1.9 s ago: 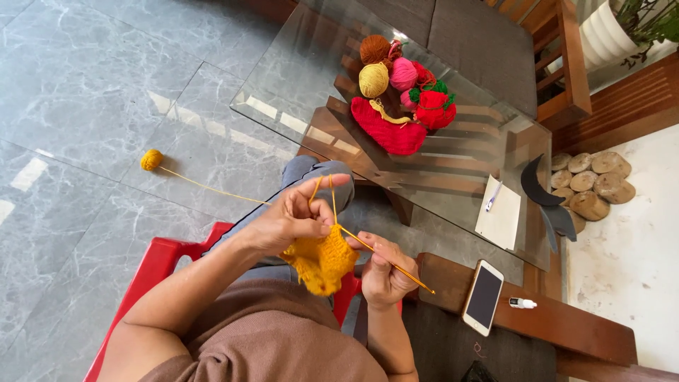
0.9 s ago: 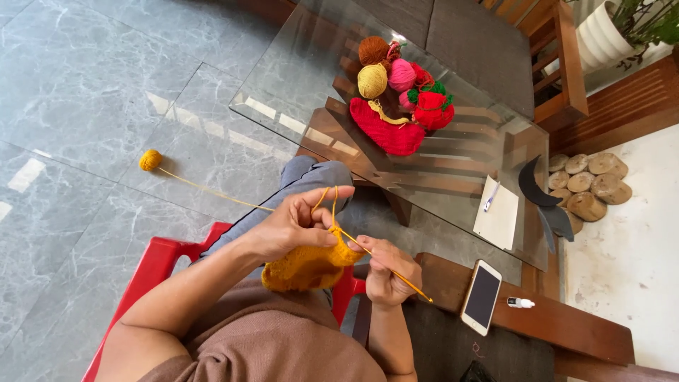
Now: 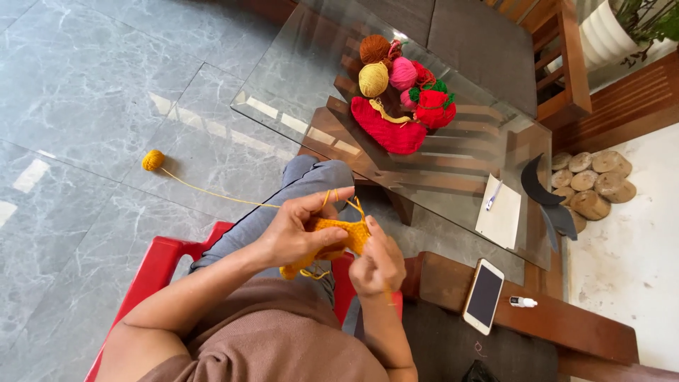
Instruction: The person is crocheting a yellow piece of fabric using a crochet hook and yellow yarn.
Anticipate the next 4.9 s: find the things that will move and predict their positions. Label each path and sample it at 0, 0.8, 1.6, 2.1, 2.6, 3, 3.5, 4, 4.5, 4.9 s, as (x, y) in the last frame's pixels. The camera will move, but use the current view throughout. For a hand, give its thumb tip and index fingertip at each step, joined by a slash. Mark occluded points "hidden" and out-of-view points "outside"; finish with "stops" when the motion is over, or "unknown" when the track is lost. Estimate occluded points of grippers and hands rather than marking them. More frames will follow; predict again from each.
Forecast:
yellow crocheted fabric piece: (331, 242) (327, 252) (317, 254) (321, 254) (334, 244) (336, 255) (320, 248) (327, 250) (339, 238) (334, 269)
orange crochet hook: (373, 242) (392, 234) (376, 250) (376, 235) (396, 232) (383, 253) (385, 248) (378, 234) (392, 232) (382, 250)
left hand: (344, 237)/(349, 192) (336, 235)/(350, 198) (335, 226)/(339, 192) (347, 238)/(346, 212) (323, 214)/(319, 235) (359, 240)/(354, 182) (340, 229)/(340, 178) (347, 239)/(351, 192) (315, 211)/(330, 217) (360, 238)/(327, 157)
right hand: (367, 243)/(366, 242) (401, 234)/(393, 232) (369, 249)/(366, 242) (372, 232)/(365, 232) (401, 230)/(391, 234) (379, 246)/(375, 236) (381, 245)/(377, 239) (379, 232)/(373, 233) (399, 228)/(392, 231) (378, 244)/(372, 241)

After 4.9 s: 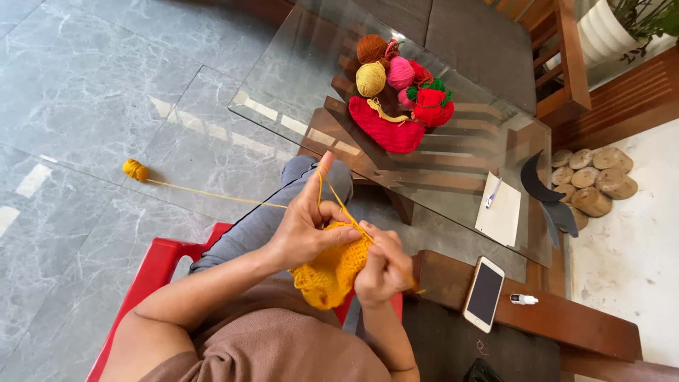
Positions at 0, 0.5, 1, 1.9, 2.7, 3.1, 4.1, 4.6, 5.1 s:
yellow crocheted fabric piece: (332, 267) (328, 268) (315, 266) (330, 255) (329, 257) (323, 252) (308, 254) (318, 253) (327, 246)
orange crochet hook: (380, 248) (381, 241) (393, 250) (372, 232) (388, 224) (389, 230) (363, 249) (375, 235) (386, 224)
left hand: (357, 237)/(323, 156) (347, 246)/(333, 164) (328, 247)/(350, 185) (344, 241)/(343, 175) (344, 244)/(350, 190) (337, 242)/(347, 195) (337, 227)/(340, 185) (348, 243)/(348, 216) (324, 210)/(315, 212)
right hand: (376, 242)/(369, 240) (373, 237)/(371, 231) (396, 250)/(389, 246) (370, 232)/(365, 231) (391, 224)/(383, 224) (394, 228)/(386, 229) (357, 241)/(355, 243) (370, 229)/(368, 233) (389, 223)/(382, 224)

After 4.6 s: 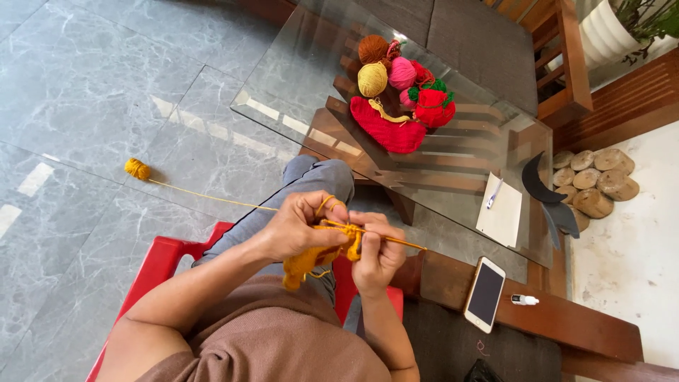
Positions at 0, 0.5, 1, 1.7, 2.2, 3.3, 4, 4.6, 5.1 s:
yellow crocheted fabric piece: (318, 253) (327, 246) (331, 255) (326, 252) (325, 253) (337, 252) (331, 269) (337, 263) (332, 240)
orange crochet hook: (376, 235) (386, 224) (380, 226) (357, 246) (356, 243) (383, 224) (386, 245) (377, 240) (358, 234)
left hand: (348, 243)/(348, 215) (324, 210)/(316, 212) (320, 249)/(294, 236) (348, 239)/(337, 174) (347, 237)/(342, 178) (343, 242)/(350, 205) (359, 236)/(339, 160) (352, 238)/(329, 159) (350, 234)/(330, 163)
right hand: (370, 228)/(368, 232) (389, 223)/(383, 223) (381, 223)/(377, 224) (349, 242)/(350, 244) (350, 245)/(348, 242) (386, 223)/(380, 224) (381, 242)/(385, 239) (374, 239)/(369, 238) (352, 235)/(352, 233)

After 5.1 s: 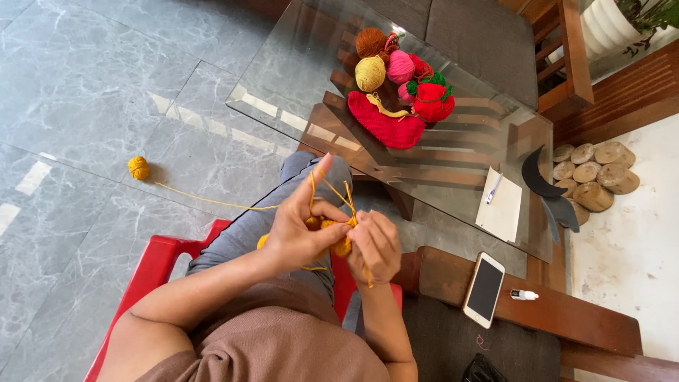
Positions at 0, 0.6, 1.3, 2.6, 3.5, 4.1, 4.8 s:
yellow crocheted fabric piece: (331, 238) (315, 254) (303, 261) (325, 246) (322, 249) (316, 248) (329, 240)
orange crochet hook: (358, 231) (390, 245) (385, 249) (381, 230) (386, 247) (373, 252) (390, 223)
left hand: (349, 231)/(328, 160) (331, 233)/(340, 171) (318, 246)/(351, 204) (341, 238)/(346, 179) (329, 228)/(342, 184) (335, 225)/(340, 187) (331, 230)/(336, 217)
right hand: (351, 233)/(351, 230) (388, 246)/(385, 240) (382, 250)/(379, 245) (386, 229)/(383, 229) (377, 239)/(371, 237) (371, 254)/(366, 247) (391, 221)/(385, 225)

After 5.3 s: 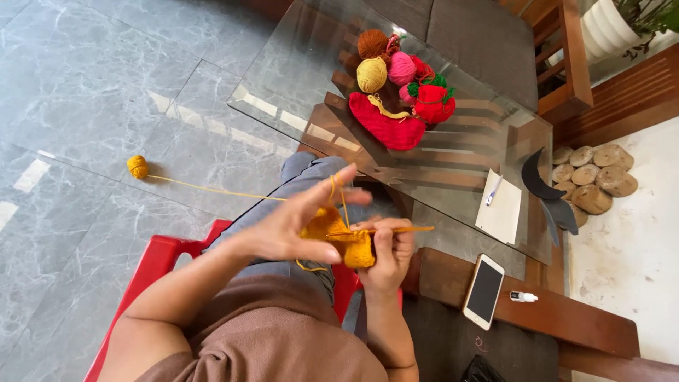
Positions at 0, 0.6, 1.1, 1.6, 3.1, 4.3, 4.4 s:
yellow crocheted fabric piece: (339, 240) (340, 233) (340, 222) (316, 248) (304, 253) (327, 244) (321, 242)
orange crochet hook: (382, 231) (360, 237) (354, 231) (390, 243) (384, 257) (371, 236) (357, 231)
left hand: (337, 266)/(351, 171) (352, 238)/(331, 159) (347, 233)/(335, 165) (335, 221)/(340, 173) (327, 233)/(347, 192) (340, 234)/(342, 184) (342, 235)/(344, 184)
right hand: (386, 227)/(379, 230) (355, 240)/(359, 235) (352, 236)/(349, 236) (397, 244)/(387, 240) (379, 258)/(377, 251) (357, 226)/(354, 226) (350, 222)/(346, 217)

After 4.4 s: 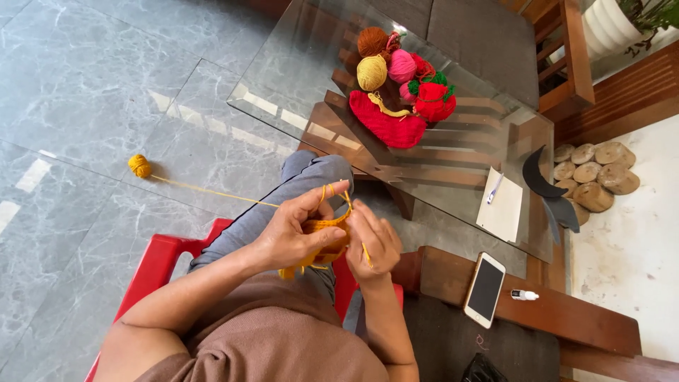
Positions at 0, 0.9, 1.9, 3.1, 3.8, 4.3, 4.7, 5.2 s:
yellow crocheted fabric piece: (321, 242) (323, 248) (311, 252) (342, 239) (323, 256) (313, 248) (320, 254) (312, 248)
orange crochet hook: (358, 230) (389, 225) (358, 241) (389, 221) (363, 236) (397, 252) (376, 238) (382, 242)
left hand: (342, 235)/(344, 184) (337, 236)/(343, 198) (340, 220)/(341, 185) (317, 206)/(306, 213) (355, 233)/(326, 160) (343, 236)/(335, 162) (354, 236)/(342, 169) (342, 228)/(334, 162)
right hand: (350, 222)/(346, 217) (400, 225)/(392, 225) (352, 239)/(354, 239) (398, 219)/(392, 220) (358, 235)/(357, 236) (400, 254)/(396, 250) (372, 232)/(371, 234) (378, 240)/(376, 234)

